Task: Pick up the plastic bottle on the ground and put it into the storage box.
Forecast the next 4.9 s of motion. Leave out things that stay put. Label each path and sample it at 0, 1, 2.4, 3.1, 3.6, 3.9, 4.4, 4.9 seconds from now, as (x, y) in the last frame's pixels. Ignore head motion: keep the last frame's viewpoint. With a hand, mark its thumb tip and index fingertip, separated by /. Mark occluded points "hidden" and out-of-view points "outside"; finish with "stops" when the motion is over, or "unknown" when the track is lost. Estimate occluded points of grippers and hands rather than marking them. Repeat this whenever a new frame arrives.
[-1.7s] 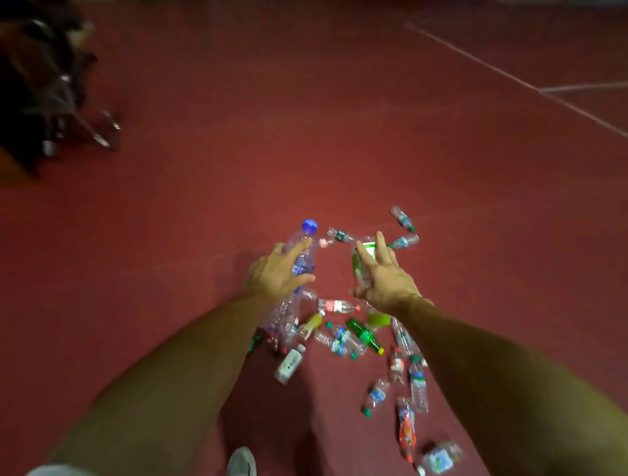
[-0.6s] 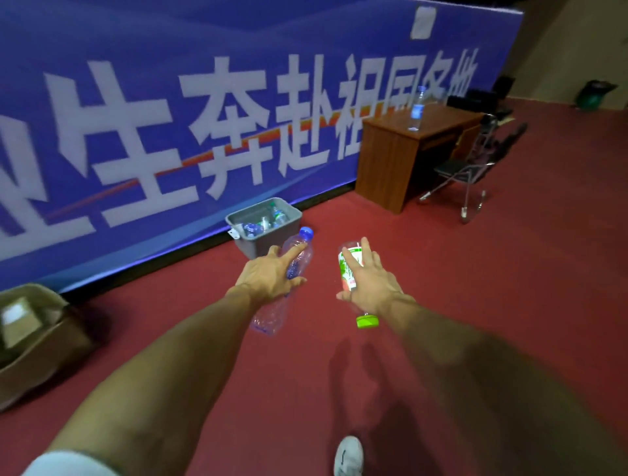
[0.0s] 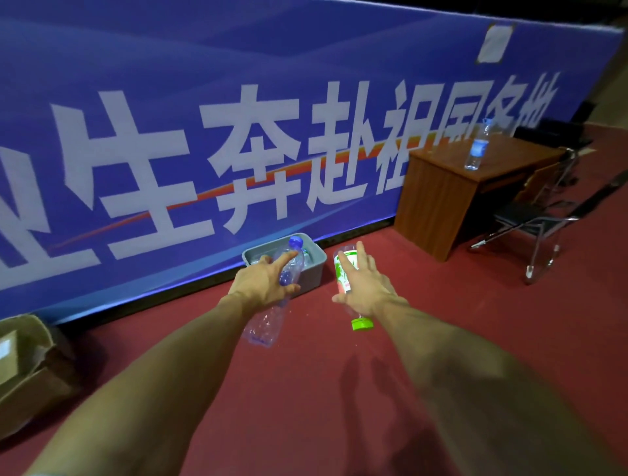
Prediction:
clear bottle with blue cap and blue label: (278, 292) (276, 188) (272, 216) (272, 216) hidden hidden hidden hidden
grapefruit-label bottle with lime cap: (353, 287) (312, 185) (291, 221) (291, 221) hidden hidden hidden hidden
left hand: (299, 280)/(295, 245) (286, 177)/(278, 160) (273, 171)/(266, 162) (298, 157)/(298, 148) (352, 175)/(362, 162) (399, 212)/(416, 199) (547, 381)/(602, 375) outside
right hand: (334, 292)/(341, 245) (302, 180)/(304, 159) (286, 171)/(285, 157) (312, 161)/(317, 148) (364, 183)/(381, 169) (410, 227)/(438, 212) (563, 433)/outside unknown

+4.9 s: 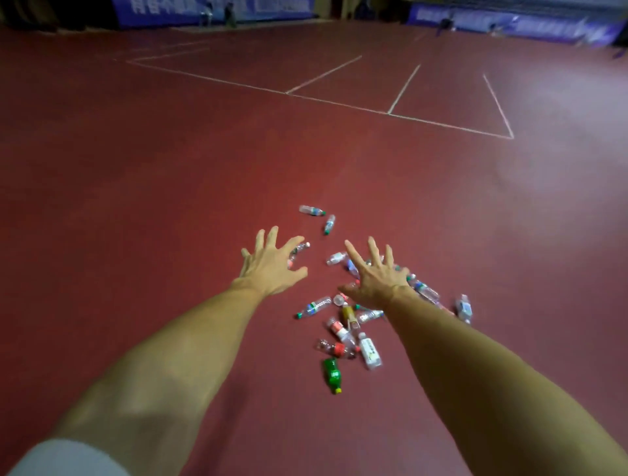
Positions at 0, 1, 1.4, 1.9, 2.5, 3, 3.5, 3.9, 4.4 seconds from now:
clear water bottle with green cap: (369, 316) (369, 316) (369, 316) (369, 316) (369, 316) (369, 316) (373, 321) (379, 327) (378, 332)
left hand: (309, 267)/(305, 234) (445, 203)/(437, 185) (428, 199)/(417, 185) (393, 264)/(379, 253) (375, 334)/(361, 324) (379, 347)/(361, 336) (379, 351)/(361, 336) (380, 352)/(368, 336) (383, 354)/(368, 337)
right hand: (342, 283)/(351, 238) (456, 213)/(455, 191) (443, 209)/(436, 188) (403, 265)/(391, 248) (381, 326)/(367, 309) (378, 329)/(367, 312) (381, 326)/(370, 313) (384, 333)/(372, 317) (385, 336)/(371, 324)

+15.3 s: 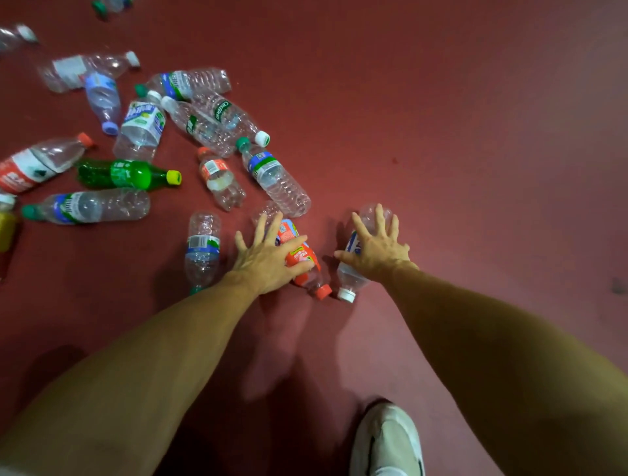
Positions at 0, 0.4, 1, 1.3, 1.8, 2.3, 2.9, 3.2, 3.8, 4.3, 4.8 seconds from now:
bottle with orange label and orange cap: (295, 253) (277, 277) (263, 278) (258, 278) (258, 281) (262, 278) (212, 212) outside hidden hidden hidden
white-capped bottle with blue, white and green label: (361, 253) (348, 262) (356, 273) (358, 273) (351, 274) (346, 273) (331, 197) hidden hidden hidden hidden
left hand: (312, 263)/(304, 235) (299, 276)/(275, 260) (271, 285)/(271, 253) (266, 296)/(278, 246) (261, 303)/(275, 250) (265, 300)/(275, 249) (197, 226)/(200, 124) unknown
right hand: (334, 252)/(356, 212) (329, 268)/(337, 221) (328, 286)/(341, 232) (330, 291)/(341, 237) (322, 292)/(335, 238) (327, 283)/(330, 236) (293, 201)/(293, 123) unknown

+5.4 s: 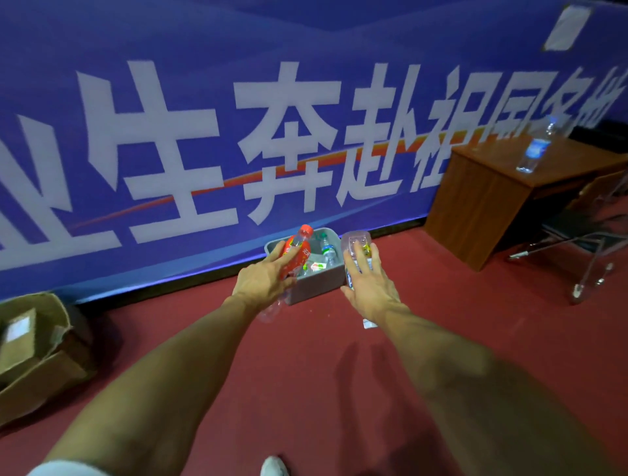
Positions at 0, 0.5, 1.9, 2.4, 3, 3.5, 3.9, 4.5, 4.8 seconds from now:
bottle with orange label and orange cap: (287, 268) (281, 236) (314, 248) stops
white-capped bottle with blue, white and green label: (362, 278) (337, 202) (285, 305) stops
left hand: (299, 280)/(301, 243) (291, 203)/(291, 183) (299, 179)/(293, 169) (302, 172)/(298, 163) (306, 183)/(306, 173) (297, 245)/(296, 233) (284, 299)/(282, 285) stops
right hand: (345, 288)/(352, 250) (322, 206)/(329, 184) (315, 178)/(316, 170) (316, 176)/(317, 165) (316, 188)/(322, 178) (303, 254)/(308, 242) (296, 305)/(299, 292) (288, 314)/(293, 299) (290, 317)/(293, 303)

